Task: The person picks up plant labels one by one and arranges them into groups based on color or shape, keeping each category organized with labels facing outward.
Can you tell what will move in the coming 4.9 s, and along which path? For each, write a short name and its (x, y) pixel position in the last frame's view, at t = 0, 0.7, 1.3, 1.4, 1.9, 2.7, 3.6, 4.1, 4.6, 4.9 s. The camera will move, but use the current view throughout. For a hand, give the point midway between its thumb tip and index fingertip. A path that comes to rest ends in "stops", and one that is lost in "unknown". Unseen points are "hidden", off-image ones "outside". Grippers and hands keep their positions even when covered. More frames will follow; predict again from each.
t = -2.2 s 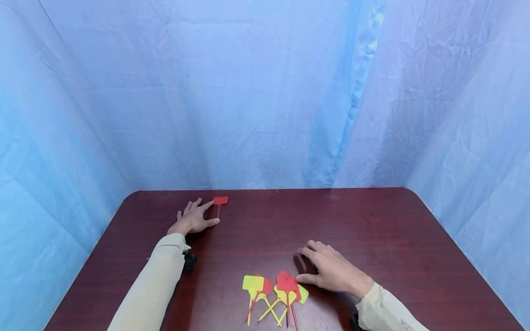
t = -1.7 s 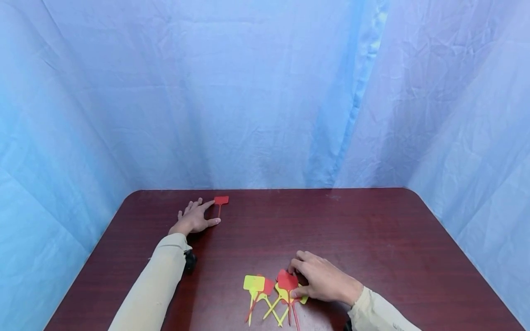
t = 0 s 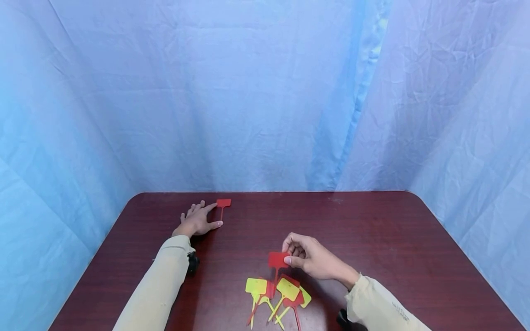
red plant label: (278, 260) (259, 225) (253, 214) (252, 213) (248, 212) (245, 217) (246, 210) (246, 205) stops
right hand: (285, 257) (267, 224) (260, 212) (260, 211) (254, 210) (251, 213) (246, 220) (245, 215) stops

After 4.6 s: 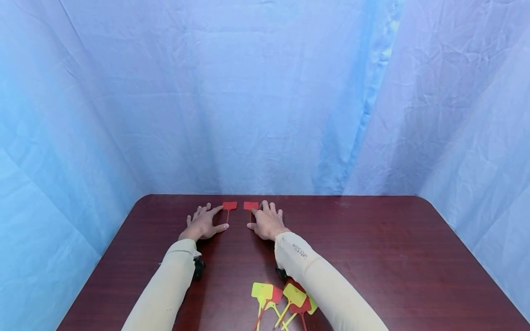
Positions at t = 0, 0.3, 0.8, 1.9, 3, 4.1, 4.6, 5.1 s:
red plant label: (277, 294) (277, 294) (277, 294) (277, 294) (278, 289) (285, 284) (284, 267) (281, 249)
right hand: (250, 216) (251, 215) (259, 223) (266, 291) (266, 290) (280, 275) (282, 258) (283, 242)

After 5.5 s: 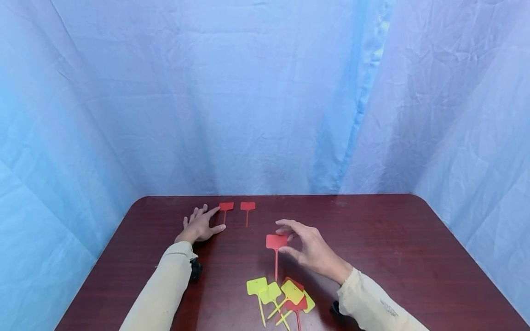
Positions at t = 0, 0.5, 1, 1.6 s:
red plant label: (277, 243) (274, 233) (272, 224) (270, 218)
right hand: (278, 236) (274, 227) (272, 217) (270, 211)

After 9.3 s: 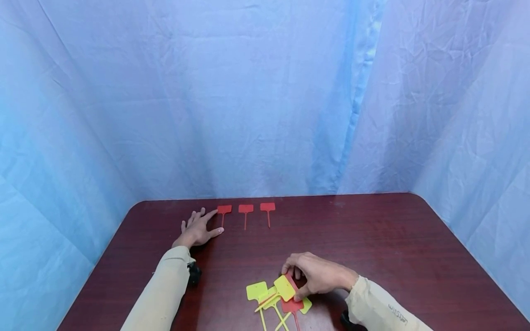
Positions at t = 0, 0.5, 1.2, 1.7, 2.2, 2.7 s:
red plant label: (291, 284) (288, 282) (295, 260) (299, 230) (296, 217) (293, 213)
yellow plant label: (284, 288) (268, 281) stops
right hand: (288, 286) (290, 282) (295, 257) (301, 225) (301, 213) (298, 207)

